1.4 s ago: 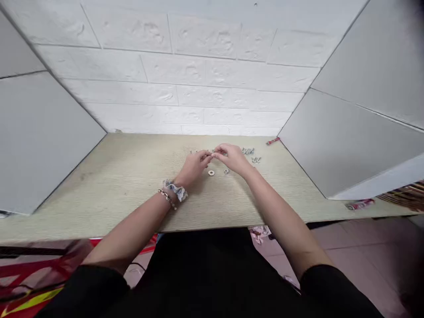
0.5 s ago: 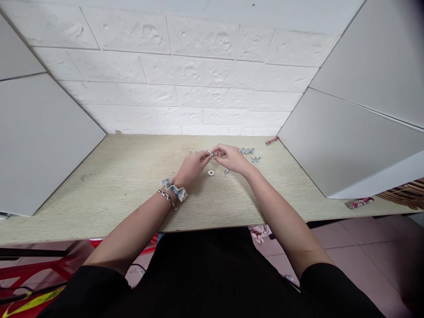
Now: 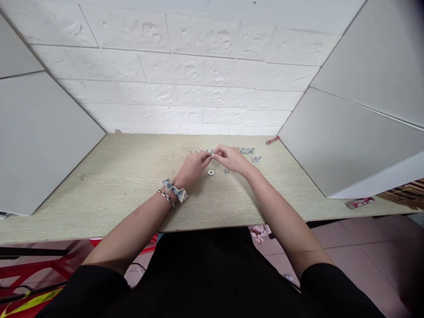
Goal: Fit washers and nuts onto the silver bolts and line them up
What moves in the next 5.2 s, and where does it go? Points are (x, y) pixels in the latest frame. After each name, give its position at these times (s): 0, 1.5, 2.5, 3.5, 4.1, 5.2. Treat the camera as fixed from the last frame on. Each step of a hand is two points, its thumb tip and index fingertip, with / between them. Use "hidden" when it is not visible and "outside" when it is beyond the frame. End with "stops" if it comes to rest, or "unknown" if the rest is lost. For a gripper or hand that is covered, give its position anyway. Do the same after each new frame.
right hand: (214, 156)/(215, 159) (212, 153)/(215, 159) (212, 156)/(209, 155) (212, 158)/(209, 154) (214, 147)/(223, 165) (213, 148)/(219, 162)

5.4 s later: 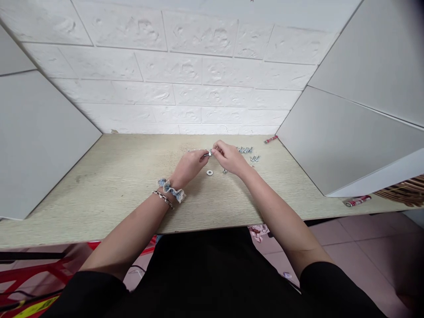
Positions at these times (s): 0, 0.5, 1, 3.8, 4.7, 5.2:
silver bolt with washer and nut: (209, 153) (208, 154) (208, 155) (218, 143) (214, 154) (208, 147)
left hand: (208, 157)/(211, 158) (207, 157)/(210, 157) (207, 158)/(209, 161) (220, 145)/(220, 142) (214, 156)/(215, 154) (207, 154)/(209, 152)

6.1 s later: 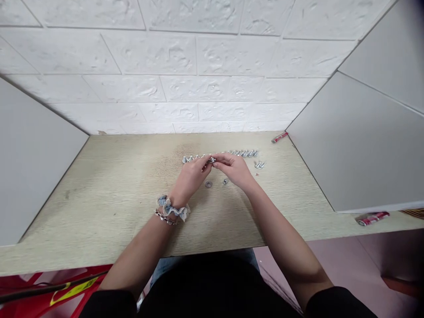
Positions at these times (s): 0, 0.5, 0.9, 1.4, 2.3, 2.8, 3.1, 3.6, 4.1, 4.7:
right hand: (214, 165)/(209, 158) (216, 159)/(224, 174) (212, 165)/(208, 158) (212, 166)/(210, 167) (213, 167)/(207, 160) (211, 164)/(212, 167) (211, 164)/(215, 176) (214, 166)/(209, 160) (213, 164)/(215, 169) (212, 166)/(210, 157)

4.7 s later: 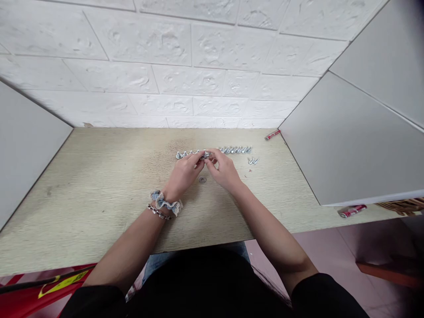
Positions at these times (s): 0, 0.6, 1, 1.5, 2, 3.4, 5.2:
right hand: (206, 162)/(204, 153) (208, 157)/(212, 169) (207, 161)/(202, 155) (208, 157)/(209, 165) (208, 161)/(203, 157) (206, 160)/(207, 162) (222, 139)/(219, 134)

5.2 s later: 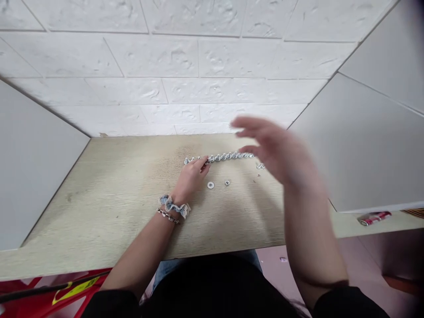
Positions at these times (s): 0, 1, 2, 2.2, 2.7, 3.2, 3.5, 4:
right hand: (231, 144)/(228, 139) (213, 164)/(210, 160) (213, 163)/(213, 168) (214, 163)/(215, 164) (213, 162)/(216, 169) (214, 163)/(214, 168) (214, 162)/(214, 163) (213, 163)/(215, 167)

